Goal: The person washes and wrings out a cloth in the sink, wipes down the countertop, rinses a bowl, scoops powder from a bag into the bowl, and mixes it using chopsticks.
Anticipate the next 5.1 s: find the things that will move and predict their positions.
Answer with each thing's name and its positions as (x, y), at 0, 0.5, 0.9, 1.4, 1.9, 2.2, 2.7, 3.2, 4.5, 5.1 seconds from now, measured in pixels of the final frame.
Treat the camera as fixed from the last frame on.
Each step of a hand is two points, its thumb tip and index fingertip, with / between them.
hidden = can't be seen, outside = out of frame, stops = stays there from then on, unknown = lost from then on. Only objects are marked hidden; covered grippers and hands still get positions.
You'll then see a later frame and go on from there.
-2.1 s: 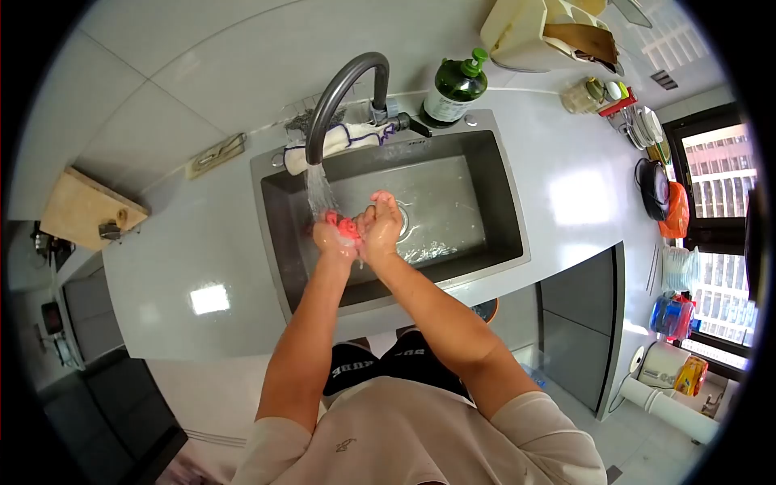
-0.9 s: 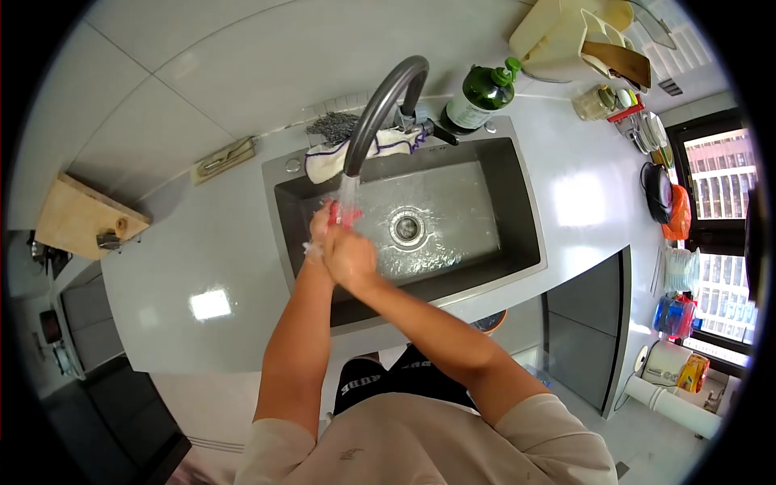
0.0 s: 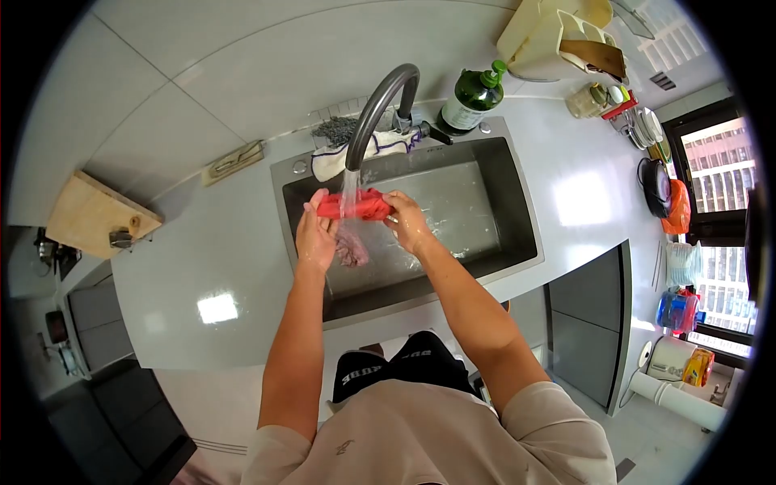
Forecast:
red cloth: (355, 206) (349, 221) (335, 211) (346, 222) (350, 230) (348, 216) (355, 231) (355, 217) (358, 213) (347, 229)
left hand: (308, 202)/(322, 191) (339, 201)/(338, 184) (319, 195)/(322, 176) (337, 210)/(337, 188) (327, 206)/(317, 204) (297, 196)/(302, 202) (335, 215)/(352, 216) (345, 206)/(359, 200) (325, 212)/(322, 198) (345, 217)/(347, 204)
right hand: (386, 196)/(384, 201) (366, 214)/(371, 206) (342, 221)/(347, 206) (352, 211)/(356, 205) (375, 226)/(378, 218) (393, 216)/(389, 213) (319, 254)/(328, 242) (364, 182)/(367, 178) (366, 203)/(365, 197) (371, 210)/(371, 206)

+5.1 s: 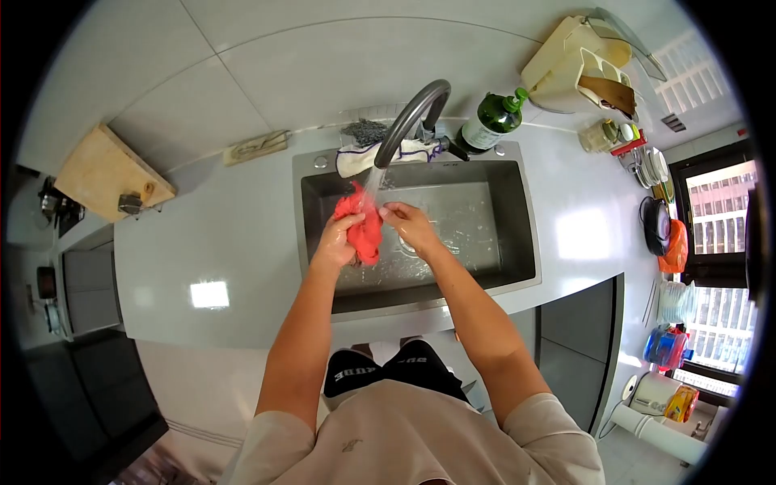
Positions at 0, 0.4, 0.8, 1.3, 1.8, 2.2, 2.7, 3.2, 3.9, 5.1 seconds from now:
red cloth: (361, 226) (362, 221) (369, 222) (376, 232) (368, 212) (367, 214) (373, 216) (374, 216) (372, 210) (372, 218)
left hand: (362, 213)/(365, 202) (353, 222)/(357, 208) (341, 217)/(346, 215) (372, 203)/(386, 202) (345, 182)/(368, 184) (364, 201)/(378, 200) (366, 195)/(377, 193) (351, 190)/(362, 193) (360, 225)/(356, 194) (351, 187)/(369, 193)
right hand: (387, 210)/(387, 207) (385, 199)/(381, 205) (389, 184)/(386, 188) (370, 184)/(375, 188) (390, 216)/(380, 215) (356, 224)/(369, 222) (385, 186)/(385, 182) (410, 178)/(398, 183) (382, 201)/(387, 181) (380, 189)/(385, 195)

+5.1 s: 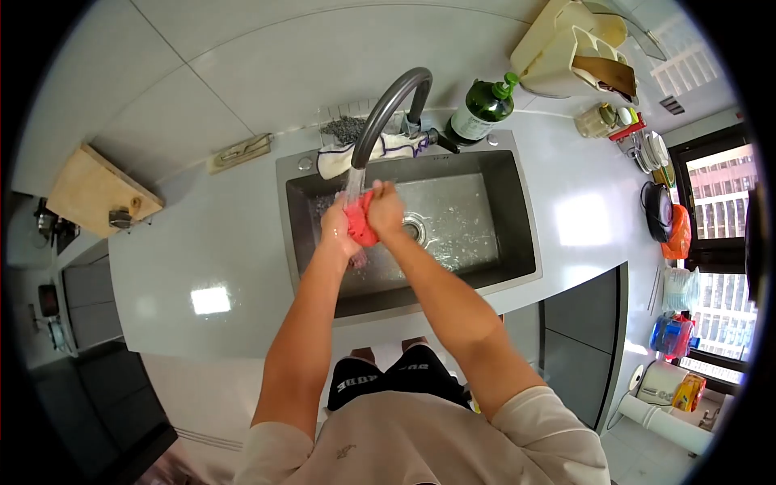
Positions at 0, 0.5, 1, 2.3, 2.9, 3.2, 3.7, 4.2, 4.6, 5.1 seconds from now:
red cloth: (360, 219) (358, 213) (356, 218) (266, 251) (266, 251) (266, 251) (260, 258) (280, 228) (365, 234) (423, 231)
left hand: (336, 189)/(355, 194) (333, 187)/(350, 182) (320, 194)/(333, 192) (375, 213)/(377, 201) (405, 187)/(389, 167) (331, 238)/(321, 219) (260, 291)/(254, 272) (300, 276)/(298, 257) (358, 299)/(356, 272) (411, 247)/(412, 234)
right hand: (366, 189)/(371, 195) (368, 187)/(362, 181) (390, 176)/(375, 186) (412, 197)/(412, 183) (444, 171)/(449, 149) (410, 202)/(411, 191) (292, 261)/(284, 253) (236, 233)/(242, 231) (383, 241)/(362, 199) (532, 225)/(532, 213)

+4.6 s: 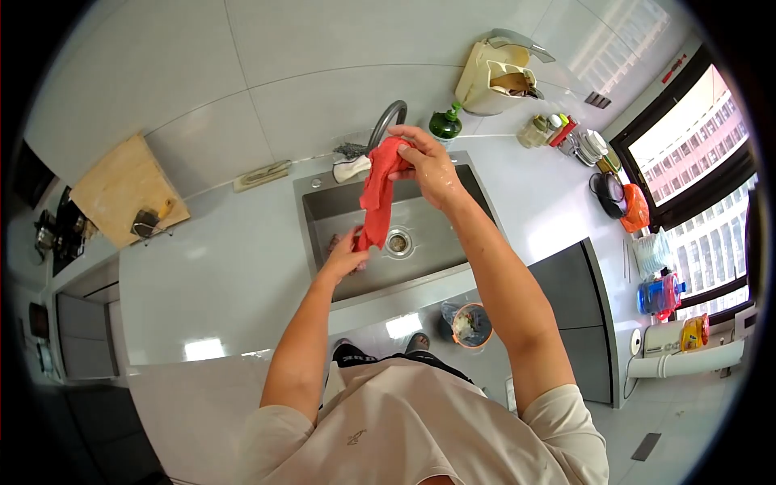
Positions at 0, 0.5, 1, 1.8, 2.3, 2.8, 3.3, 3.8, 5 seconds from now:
red cloth: (380, 190) (413, 194) (414, 188) (402, 198) (405, 215) (399, 212) (404, 211) (401, 203) (407, 201)
left hand: (374, 249)/(369, 237) (409, 190)/(408, 187) (417, 176)/(417, 166) (430, 222)/(423, 203) (402, 227)/(400, 220) (410, 229)/(408, 211) (412, 224)/(409, 222) (390, 206)/(388, 203) (403, 205)/(401, 201)
right hand: (402, 145)/(392, 131) (478, 171)/(477, 166) (425, 217)/(419, 190) (425, 196)/(423, 186) (419, 222)/(419, 206) (418, 223)/(414, 196) (417, 209)/(414, 200) (412, 213)/(410, 184) (428, 208)/(426, 185)

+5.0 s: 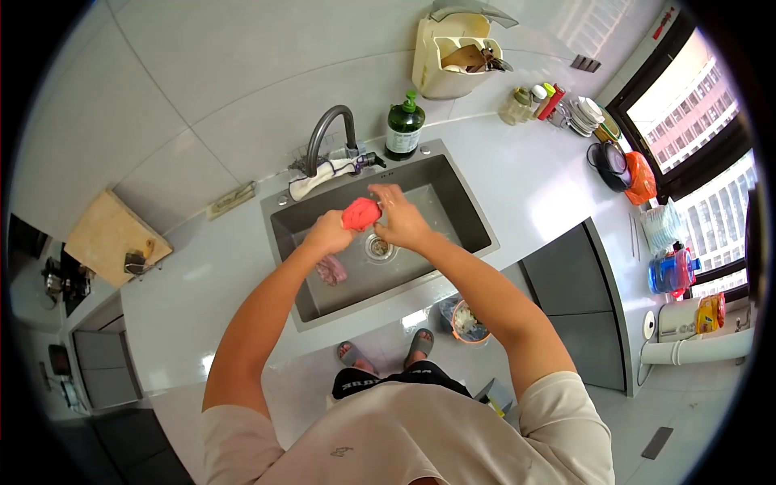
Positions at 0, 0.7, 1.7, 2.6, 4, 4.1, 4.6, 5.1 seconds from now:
red cloth: (360, 215) (350, 223) (374, 228) (516, 229) (638, 342) (641, 343) (653, 306) (651, 284)
left hand: (352, 223)/(349, 218) (337, 228)/(338, 224) (374, 245)/(365, 220) (495, 205)/(492, 200) (642, 324)/(640, 324) (643, 323)/(642, 322) (655, 305)/(652, 301) (654, 272)/(652, 277)
right hand: (378, 223)/(372, 199) (360, 230)/(359, 228) (390, 227)/(389, 216) (547, 227)/(541, 230) (649, 341)/(645, 341) (654, 341)/(652, 339) (660, 303)/(657, 300) (657, 287)/(656, 285)

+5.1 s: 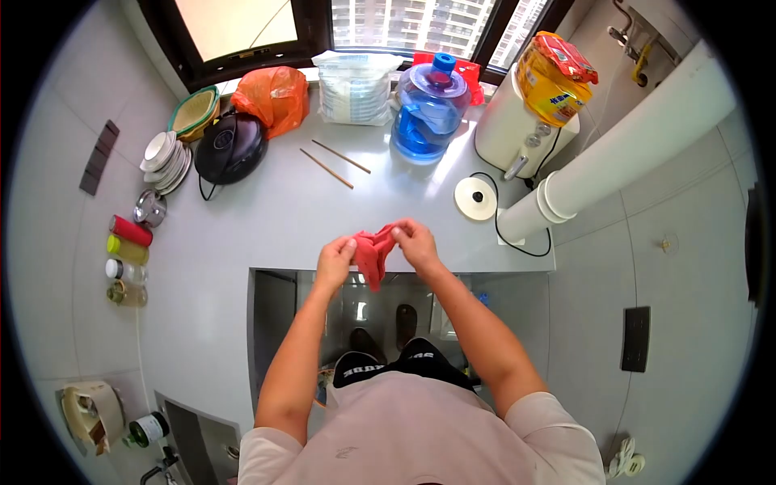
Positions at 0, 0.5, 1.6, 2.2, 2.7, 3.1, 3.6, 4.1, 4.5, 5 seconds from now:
red cloth: (373, 251) (392, 210) (417, 231) (435, 214) (440, 227) (453, 238) (480, 256) (429, 243) (435, 211) (406, 205)
left hand: (355, 240)/(363, 241) (357, 205)/(358, 201) (373, 208)/(372, 203) (377, 205)/(378, 191) (378, 206)/(378, 191) (381, 207)/(383, 193) (382, 210)/(387, 197) (378, 212)/(383, 199) (366, 213)/(365, 196) (329, 206)/(320, 190)
right hand: (394, 231)/(389, 229) (424, 178)/(427, 160) (441, 222)/(439, 220) (415, 211)/(430, 193) (419, 225)/(438, 204) (433, 233)/(450, 214) (467, 259)/(488, 245) (415, 252)/(432, 229) (418, 205)/(436, 187) (389, 204)/(398, 182)

